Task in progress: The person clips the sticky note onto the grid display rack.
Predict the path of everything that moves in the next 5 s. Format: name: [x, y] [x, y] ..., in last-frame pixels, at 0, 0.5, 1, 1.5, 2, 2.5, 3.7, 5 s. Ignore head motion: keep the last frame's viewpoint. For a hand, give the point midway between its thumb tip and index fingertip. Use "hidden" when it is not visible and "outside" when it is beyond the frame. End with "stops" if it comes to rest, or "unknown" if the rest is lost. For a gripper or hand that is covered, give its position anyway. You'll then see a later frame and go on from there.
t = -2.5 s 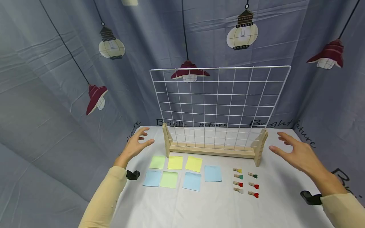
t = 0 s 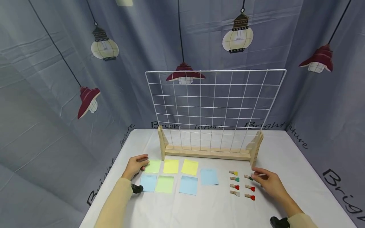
light green sticky note: [153, 167] [153, 167] [153, 167] [153, 167] [151, 166] [150, 164] [159, 148] [165, 138]
wooden clip with dark green heart: [249, 177] [249, 177] [249, 177] [249, 177] [254, 176] [256, 175] [257, 157] [249, 139]
left hand: [152, 159] [154, 160] [155, 161] [154, 161] [151, 158] [150, 156] [157, 140] [163, 129]
right hand: [257, 174] [257, 177] [257, 178] [258, 177] [262, 177] [264, 176] [263, 156] [253, 137]

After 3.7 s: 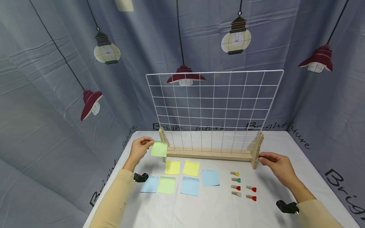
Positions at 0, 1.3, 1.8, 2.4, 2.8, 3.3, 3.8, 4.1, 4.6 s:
light green sticky note: [160, 149] [166, 139] [167, 136] [170, 130] [172, 128] [173, 125] [174, 123] [175, 122] [179, 118]
wooden clip with dark green heart: [258, 157] [249, 139] [244, 136] [239, 130] [233, 127] [225, 123] [216, 118] [210, 117] [202, 111]
left hand: [158, 141] [164, 130] [165, 127] [168, 122] [170, 120] [171, 117] [172, 115] [173, 113] [176, 111]
right hand: [264, 156] [253, 138] [249, 134] [244, 127] [239, 124] [231, 121] [222, 116] [215, 114] [207, 109]

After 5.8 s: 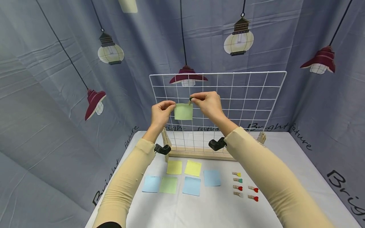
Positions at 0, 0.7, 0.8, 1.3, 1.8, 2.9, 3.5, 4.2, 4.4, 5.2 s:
wooden clip with dark green heart: [190, 101] [188, 98] [187, 98] [186, 97] [184, 97] stops
left hand: [180, 104] [181, 101] [181, 100] [180, 100] [180, 99] [181, 101] [180, 101] [179, 107] [178, 108] [176, 117]
right hand: [196, 98] [193, 94] [192, 94] [190, 94] [188, 94] [187, 95] [191, 93] [197, 102] [199, 103] [219, 114]

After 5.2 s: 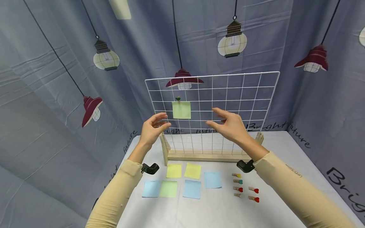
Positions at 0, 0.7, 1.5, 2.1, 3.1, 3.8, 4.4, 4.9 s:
left hand: [173, 120] [177, 126] [172, 136] [167, 145] [161, 158] [157, 167] [155, 171] [155, 175]
right hand: [215, 116] [233, 124] [244, 134] [247, 136] [247, 140] [248, 145] [248, 146] [249, 148]

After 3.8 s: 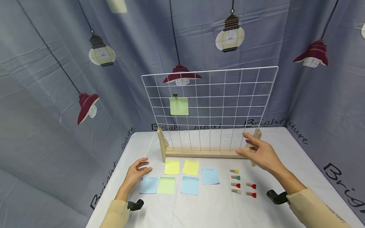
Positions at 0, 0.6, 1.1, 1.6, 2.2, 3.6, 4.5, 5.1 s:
light blue sticky note: [149, 185] [149, 185] [149, 185] [149, 185] [149, 184] [150, 171] [163, 162] [172, 157]
left hand: [154, 164] [153, 168] [153, 171] [152, 177] [152, 178] [149, 164] [161, 153] [170, 149]
right hand: [245, 141] [245, 143] [247, 145] [248, 147] [251, 149] [253, 153] [254, 159] [254, 161]

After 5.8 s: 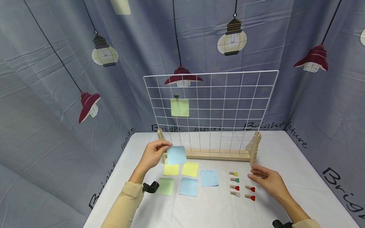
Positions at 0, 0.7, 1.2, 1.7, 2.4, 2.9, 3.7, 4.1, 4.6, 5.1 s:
light blue sticky note: [176, 155] [178, 156] [177, 156] [177, 157] [180, 157] [180, 157] [180, 157] [182, 157] stops
wooden clip with red heart: [250, 188] [250, 188] [249, 188] [249, 187] [252, 184] [250, 178] [244, 161] [240, 155] [236, 153] [235, 151]
left hand: [174, 146] [176, 146] [175, 147] [176, 148] [178, 147] [178, 148] [179, 148] [181, 147] stops
right hand: [254, 171] [256, 179] [256, 183] [256, 188] [259, 186] [257, 180] [249, 159] [246, 155] [241, 151] [239, 149]

